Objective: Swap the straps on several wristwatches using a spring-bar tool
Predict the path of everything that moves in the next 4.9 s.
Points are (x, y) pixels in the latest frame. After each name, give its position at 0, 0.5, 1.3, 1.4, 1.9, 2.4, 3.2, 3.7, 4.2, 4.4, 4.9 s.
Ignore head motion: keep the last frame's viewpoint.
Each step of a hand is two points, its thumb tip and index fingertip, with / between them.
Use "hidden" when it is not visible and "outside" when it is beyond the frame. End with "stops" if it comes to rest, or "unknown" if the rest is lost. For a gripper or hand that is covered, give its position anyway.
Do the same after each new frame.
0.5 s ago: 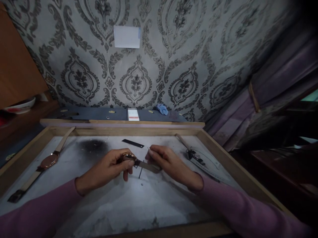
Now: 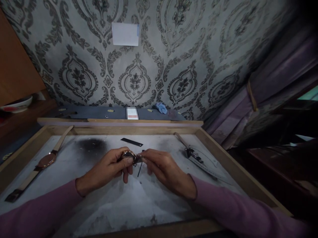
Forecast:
metal wristwatch with brown strap half: (128, 157) (128, 156) (126, 155) (126, 155) (127, 155) (127, 155) (125, 164) (121, 159) (114, 149) stops
thin metal spring-bar tool: (141, 157) (140, 158) (138, 157) (138, 157) (138, 159) (139, 160) (140, 167) (142, 166) (139, 152) (140, 153) (143, 151)
left hand: (135, 158)/(131, 167) (136, 155)/(131, 164) (134, 153)/(130, 163) (134, 153)/(131, 163) (133, 154)/(131, 164) (133, 156)/(130, 165) (138, 169)/(133, 171) (136, 162)/(129, 167) (128, 148)/(121, 153) stops
right hand: (142, 159)/(137, 165) (141, 161)/(136, 173) (143, 163)/(129, 157) (143, 162)/(129, 158) (143, 164)/(128, 159) (141, 164)/(130, 163) (140, 172)/(131, 151) (143, 154)/(133, 149) (144, 164)/(145, 167) (145, 160)/(151, 166) (148, 151)/(156, 157)

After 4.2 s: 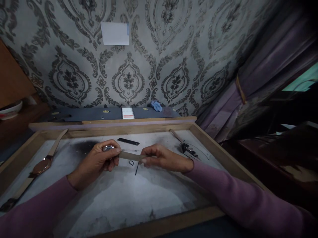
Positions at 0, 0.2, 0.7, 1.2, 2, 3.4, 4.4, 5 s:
metal wristwatch with brown strap half: (110, 150) (109, 149) (109, 149) (109, 147) (117, 156) (123, 168) (124, 175) (123, 175)
thin metal spring-bar tool: (135, 151) (136, 151) (138, 150) (138, 146) (131, 158) (133, 166) (135, 172) (134, 172)
left hand: (124, 148)/(118, 154) (123, 147)/(117, 153) (124, 148)/(118, 154) (123, 146)/(117, 152) (131, 157)/(126, 161) (133, 155)/(124, 167) (134, 164)/(126, 176) (135, 163)/(125, 177)
right hand: (140, 162)/(141, 165) (141, 159)/(147, 163) (143, 149)/(151, 155) (140, 145)/(148, 150) (132, 158)/(133, 167) (135, 170)/(140, 177) (138, 174)/(141, 182) (139, 176)/(140, 184)

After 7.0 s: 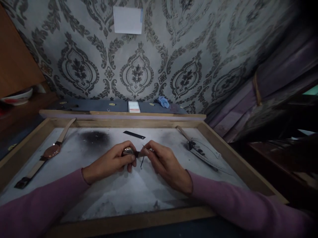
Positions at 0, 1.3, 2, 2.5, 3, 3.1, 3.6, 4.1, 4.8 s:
left hand: (139, 157)/(136, 157) (142, 156)/(133, 163) (145, 158)/(135, 165) (145, 160)/(134, 166) (142, 160)/(133, 166) stops
right hand: (145, 151)/(145, 158) (143, 156)/(150, 166) (142, 158)/(152, 168) (144, 160)/(154, 168) (143, 160)/(152, 168) (142, 160)/(152, 168) (142, 158)/(151, 169) stops

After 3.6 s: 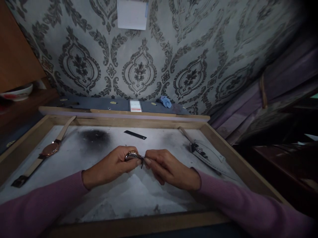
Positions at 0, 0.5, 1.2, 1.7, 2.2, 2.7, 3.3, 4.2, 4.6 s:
left hand: (143, 161)/(132, 166) (143, 161)/(132, 166) (142, 162)/(131, 167) (142, 164)/(130, 168) (141, 164)/(131, 168) (140, 165)/(130, 167) stops

